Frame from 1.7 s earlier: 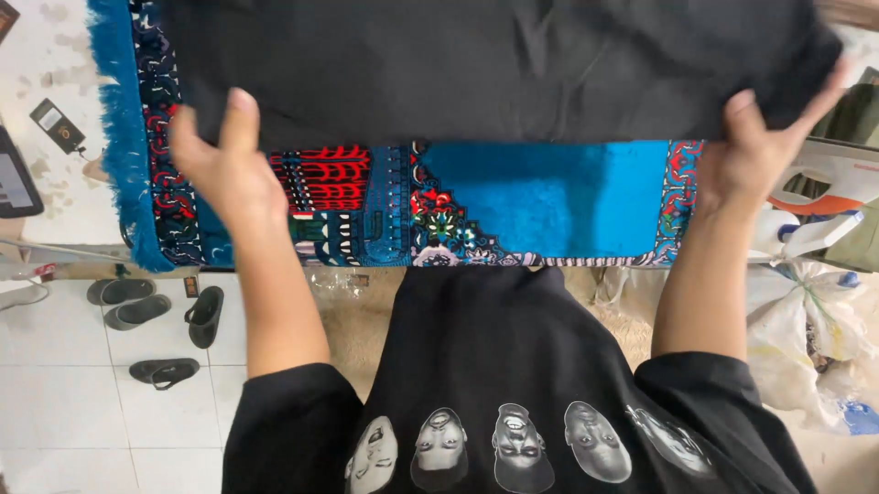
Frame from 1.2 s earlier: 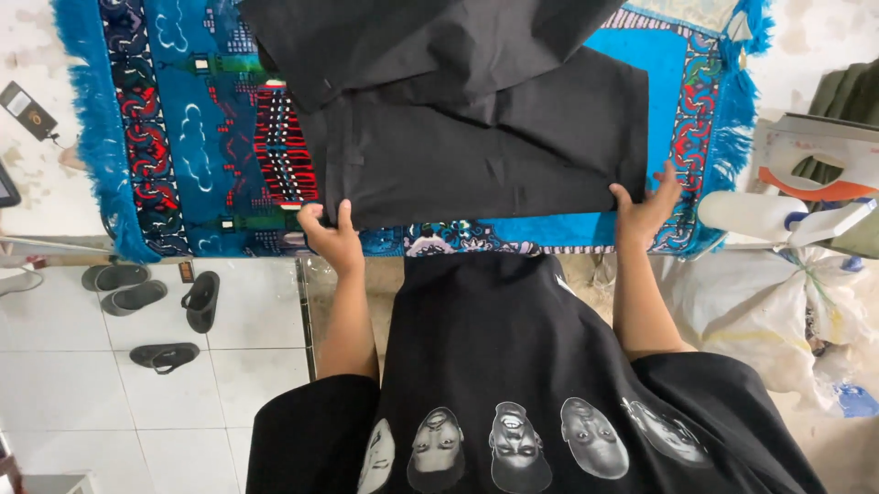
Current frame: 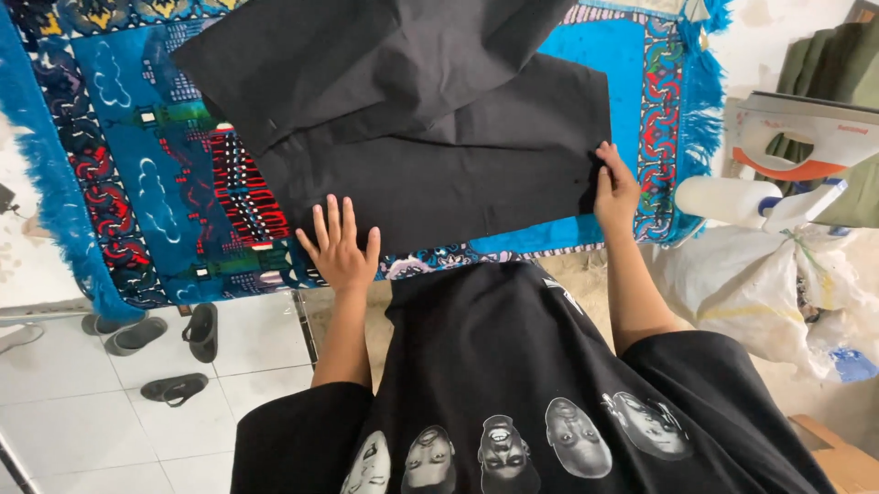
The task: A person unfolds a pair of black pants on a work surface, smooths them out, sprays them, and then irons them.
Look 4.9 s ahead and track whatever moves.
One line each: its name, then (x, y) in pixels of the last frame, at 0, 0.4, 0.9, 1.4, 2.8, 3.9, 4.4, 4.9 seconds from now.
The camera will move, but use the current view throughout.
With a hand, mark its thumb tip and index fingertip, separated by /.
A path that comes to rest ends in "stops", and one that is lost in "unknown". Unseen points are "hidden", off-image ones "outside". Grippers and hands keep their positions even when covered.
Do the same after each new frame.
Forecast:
black shorts: (405, 123) (403, 124) (406, 123) (409, 121) (407, 110) (410, 97) (402, 95) (400, 95)
left hand: (377, 225)/(349, 198) (376, 227)/(349, 198) (374, 226)/(349, 198) (374, 226)/(348, 197) (362, 203)/(336, 183) (507, 183)/(519, 149) (504, 182)/(518, 147) (507, 155)/(507, 119)
right hand: (598, 167)/(595, 150) (554, 188)/(563, 188) (607, 163)/(610, 164) (554, 179)/(562, 184) (569, 137)/(593, 109) (579, 79)/(590, 60) (588, 63)/(612, 60) (581, 39)/(597, 20)

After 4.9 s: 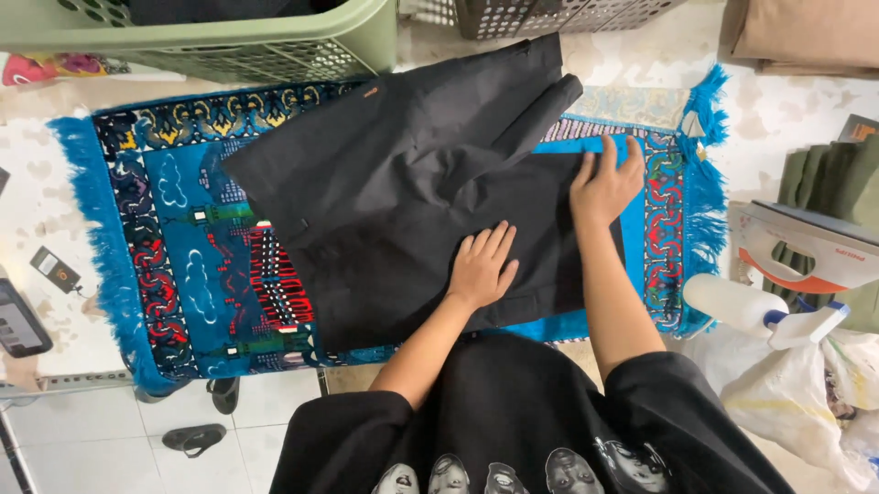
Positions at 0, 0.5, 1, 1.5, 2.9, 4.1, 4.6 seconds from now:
left hand: (516, 255)/(517, 223) (500, 176)/(477, 162) (514, 162)/(497, 163) (529, 170)/(505, 167) (531, 164)/(515, 143) (494, 302)/(493, 271) (392, 298)/(372, 278)
right hand: (585, 154)/(599, 138) (571, 169)/(578, 159) (582, 149)/(595, 143) (559, 163)/(576, 154) (614, 194)/(647, 177) (559, 271)/(575, 239) (558, 260)/(576, 244)

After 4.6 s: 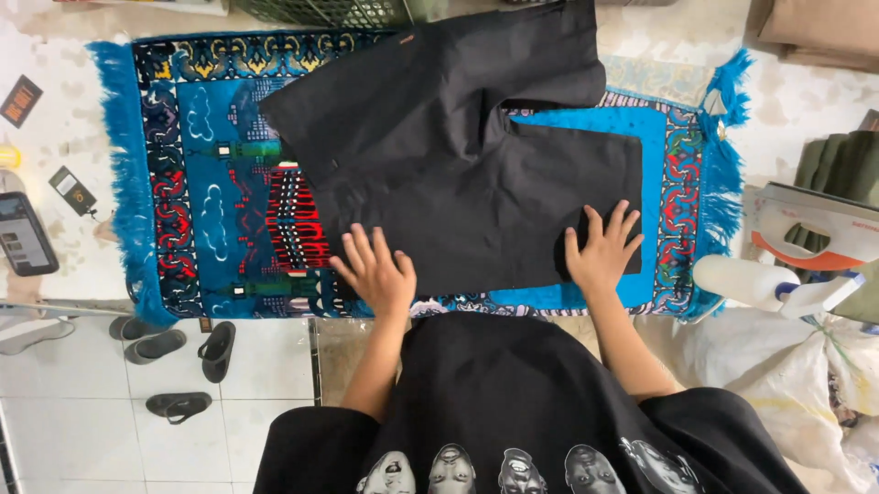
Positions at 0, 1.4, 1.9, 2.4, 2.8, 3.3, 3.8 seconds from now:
left hand: (403, 249)/(386, 225) (506, 197)/(500, 160) (396, 264)/(378, 234) (384, 286)/(373, 256) (337, 307)/(331, 279) (381, 300)/(389, 275) (364, 316)/(350, 292)
right hand: (571, 228)/(589, 213) (595, 155)/(600, 123) (540, 255)/(548, 220) (535, 267)/(545, 230) (520, 284)/(528, 249) (554, 341)/(569, 319) (715, 309)/(766, 332)

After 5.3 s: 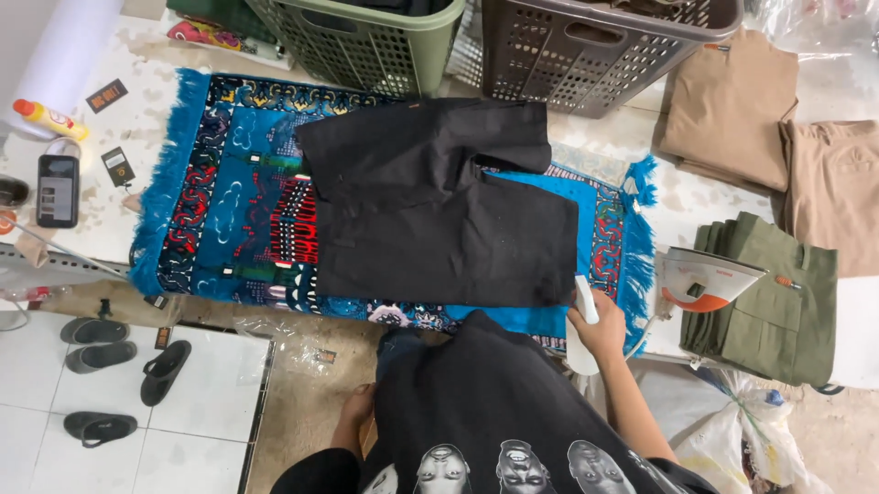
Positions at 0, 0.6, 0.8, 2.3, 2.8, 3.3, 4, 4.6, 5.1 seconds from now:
white spray bottle: (582, 333) (489, 326) (461, 326) (489, 341) (533, 337) (524, 347) (586, 307) (703, 331) (698, 323)
left hand: (375, 380)/(380, 386) (321, 382)/(326, 390) (293, 384)/(294, 405) (326, 271)/(320, 279) (326, 280)/(314, 289) (353, 308)/(337, 299) (361, 404)/(367, 411) (389, 344)/(382, 341) (390, 367)/(386, 364)
right hand: (570, 312)/(576, 295) (473, 331)/(473, 311) (443, 334)/(447, 317) (479, 321)/(493, 315) (530, 311)/(541, 309) (507, 349)/(516, 331) (571, 297)/(580, 280) (714, 322)/(742, 324) (686, 332)/(777, 362)

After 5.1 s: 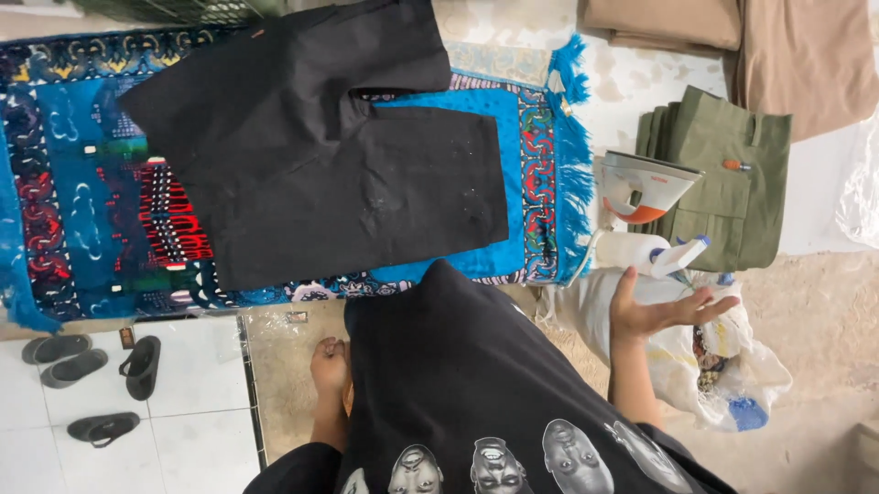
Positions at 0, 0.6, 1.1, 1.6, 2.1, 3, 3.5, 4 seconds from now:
white and orange iron: (646, 187) (652, 172) (468, 178) (422, 163) (423, 175) (441, 193) (420, 137) (440, 195)
left hand: (338, 340)/(335, 336) (339, 359)/(352, 360) (267, 298)/(245, 286) (324, 263)/(309, 232) (323, 261)/(307, 231) (303, 269)/(263, 251) (300, 271)/(260, 254) (300, 270)/(256, 255)
right hand: (621, 260)/(713, 282) (619, 182)/(658, 202) (475, 173)/(490, 168) (409, 165)/(429, 146) (415, 187)/(425, 166) (438, 214)/(443, 195) (404, 135)/(423, 125) (440, 219)/(440, 201)

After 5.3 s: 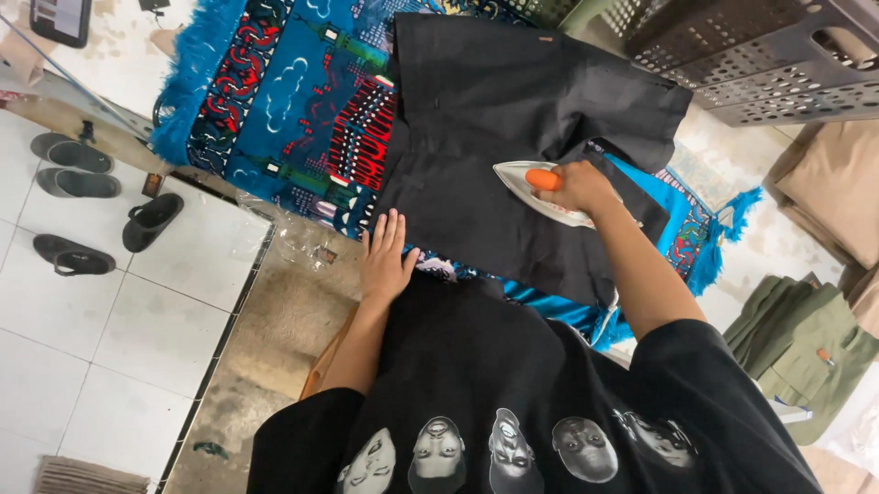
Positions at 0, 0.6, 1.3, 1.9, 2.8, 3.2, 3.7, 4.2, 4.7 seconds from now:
white and orange iron: (549, 189) (468, 191) (478, 194) (482, 189) (450, 218) (466, 229) (469, 222) (459, 206) (436, 241)
left hand: (418, 249)/(402, 215) (414, 251)/(402, 216) (396, 235)/(389, 218) (392, 226)/(373, 217) (379, 224)/(373, 222) stops
right hand: (532, 198)/(547, 186) (450, 200)/(467, 190) (461, 197)/(484, 191) (466, 184)/(490, 182) (428, 219)/(451, 215) (442, 232)/(466, 228) (449, 218)/(476, 220) (441, 203)/(466, 205) (417, 248)/(440, 240)

